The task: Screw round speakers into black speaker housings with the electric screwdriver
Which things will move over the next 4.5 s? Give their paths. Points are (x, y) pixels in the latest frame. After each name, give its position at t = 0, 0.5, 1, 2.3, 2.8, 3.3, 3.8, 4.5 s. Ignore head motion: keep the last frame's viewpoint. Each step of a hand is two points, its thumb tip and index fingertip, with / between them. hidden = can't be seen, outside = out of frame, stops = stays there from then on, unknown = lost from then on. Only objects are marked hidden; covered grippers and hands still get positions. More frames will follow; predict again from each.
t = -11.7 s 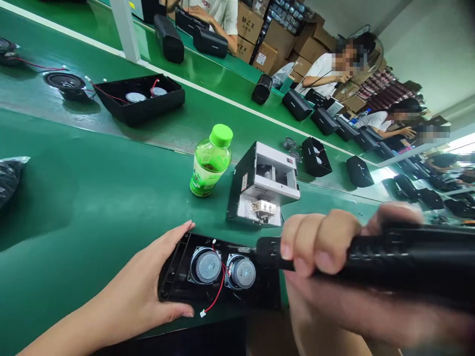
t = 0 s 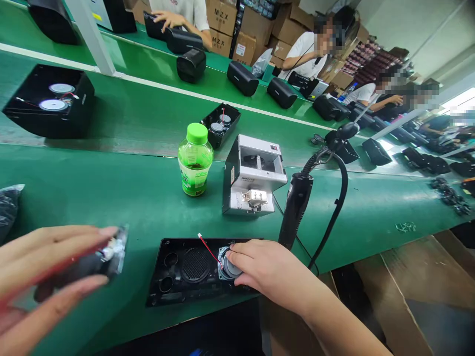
black electric screwdriver: (295, 210) (295, 210) (295, 210) (297, 208) (395, 176) (401, 190) (357, 220) hidden
black speaker housing: (204, 270) (207, 277) (203, 276) (214, 271) (218, 264) (212, 271) (206, 278) (205, 274)
right hand: (233, 288)/(225, 260) (229, 282)/(227, 265) (230, 275)/(230, 269) (288, 210)/(285, 200) (429, 203)/(322, 168) (439, 202)/(341, 162) (376, 249)/(304, 204) unknown

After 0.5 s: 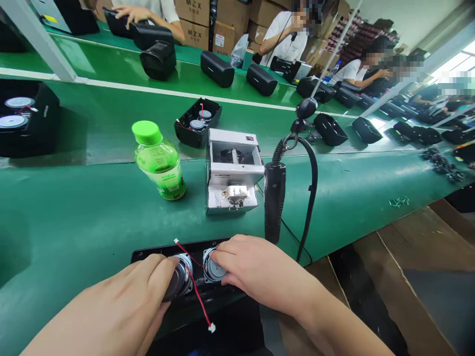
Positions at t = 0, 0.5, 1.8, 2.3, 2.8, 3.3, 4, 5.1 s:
black electric screwdriver: (274, 201) (274, 201) (278, 199) (343, 157) (358, 173) (321, 211) hidden (320, 148)
black speaker housing: (194, 282) (190, 282) (200, 276) (207, 267) (198, 276) (193, 283) (193, 279) (200, 271)
round speaker with red wire: (215, 265) (215, 265) (218, 262) (218, 262) (222, 261) (222, 259) stops
round speaker with red wire: (177, 276) (179, 271) (181, 266) stops
left hand: (164, 301)/(179, 266) (158, 280)/(180, 266) (175, 295)/(181, 246) (180, 294)/(190, 243) (207, 267)/(219, 250) (206, 269)/(222, 255) (208, 270)/(223, 253) (209, 275)/(222, 253)
right hand: (218, 284)/(214, 267) (217, 277)/(217, 271) (268, 203)/(267, 193) (385, 183)/(279, 155) (402, 179)/(300, 145) (342, 241)/(270, 197) unknown

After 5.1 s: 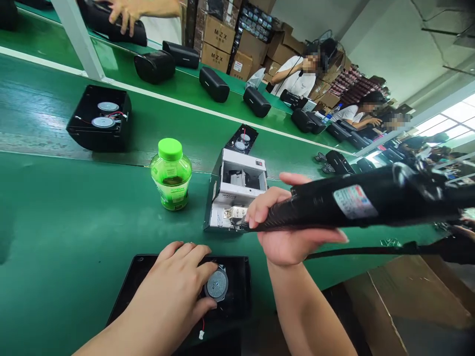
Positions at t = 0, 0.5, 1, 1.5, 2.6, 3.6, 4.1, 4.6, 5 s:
black electric screwdriver: (338, 203) (349, 328) (325, 324) (287, 353) (329, 203) (251, 254) (257, 267) (324, 259) (320, 200)
black speaker housing: (186, 294) (178, 301) (178, 297) (180, 299) (191, 290) (192, 292) (192, 288) stops
left hand: (194, 299)/(213, 275) (197, 294)/(212, 275) (200, 293)/(212, 277) (198, 293)/(210, 276) (167, 323)/(189, 281) (165, 310)/(181, 282) (168, 306)/(182, 279) (182, 312)/(183, 280) (178, 314)/(183, 279)
right hand: (339, 233)/(274, 179) (383, 348)/(325, 277) (317, 305)/(294, 281) (243, 315)/(246, 277) (373, 232)/(289, 181) (274, 284)/(217, 228) (258, 309)/(205, 251) unknown

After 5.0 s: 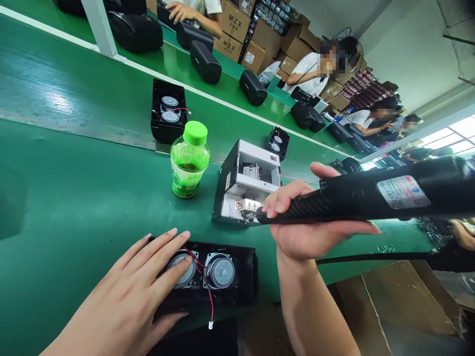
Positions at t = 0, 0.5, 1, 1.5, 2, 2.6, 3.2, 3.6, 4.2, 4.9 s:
black electric screwdriver: (356, 196) (301, 326) (243, 325) outside (337, 353) (348, 197) (308, 239) (283, 230) (269, 232) (260, 225)
left hand: (185, 297)/(192, 265) (172, 290)/(192, 264) (179, 298)/(192, 271) (184, 307)/(191, 271) (164, 274)/(180, 262) (161, 277)/(181, 258) (166, 279)/(187, 260) (167, 283)/(186, 263) (168, 279)/(187, 261) (167, 275)/(188, 258)
right hand: (392, 213)/(306, 168) (284, 298)/(261, 308) (192, 319)/(195, 266) (211, 350)/outside (323, 341)/(322, 268) (403, 205)/(311, 174) (352, 277)/(261, 216) (305, 265)/(235, 217) (270, 275)/(213, 223) (293, 270)/(242, 205)

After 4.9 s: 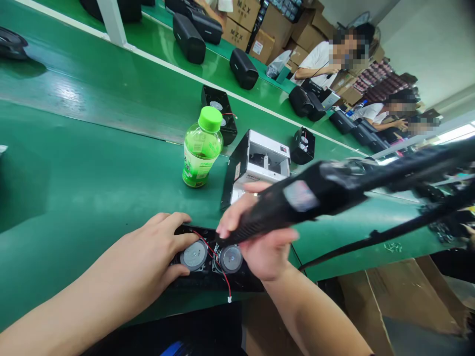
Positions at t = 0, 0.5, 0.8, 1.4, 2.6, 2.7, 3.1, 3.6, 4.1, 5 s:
black electric screwdriver: (278, 206) (395, 199) (372, 185) (286, 307) (306, 305) (348, 306) (381, 188) (340, 222) (256, 220) (251, 226)
black speaker housing: (212, 260) (211, 260) (212, 259) (215, 260) (213, 259) (213, 260) (222, 264) (216, 267) (210, 266) (208, 262)
left hand: (179, 258)/(198, 244) (173, 257)/(193, 244) (177, 257)/(196, 243) (177, 262)/(199, 247) (177, 263)/(196, 250) (177, 264)/(195, 250) (191, 263)/(204, 242) (194, 297)/(180, 216) (197, 304)/(186, 217) (199, 299)/(184, 216)
right hand: (314, 246)/(258, 189) outside/(335, 179) (467, 204)/(334, 161) (268, 286)/(252, 287) (335, 347)/(264, 245) (388, 355)/(294, 239) (426, 207)/(320, 164) (472, 213)/(344, 172) (326, 264)/(217, 201) (255, 276)/(200, 217)

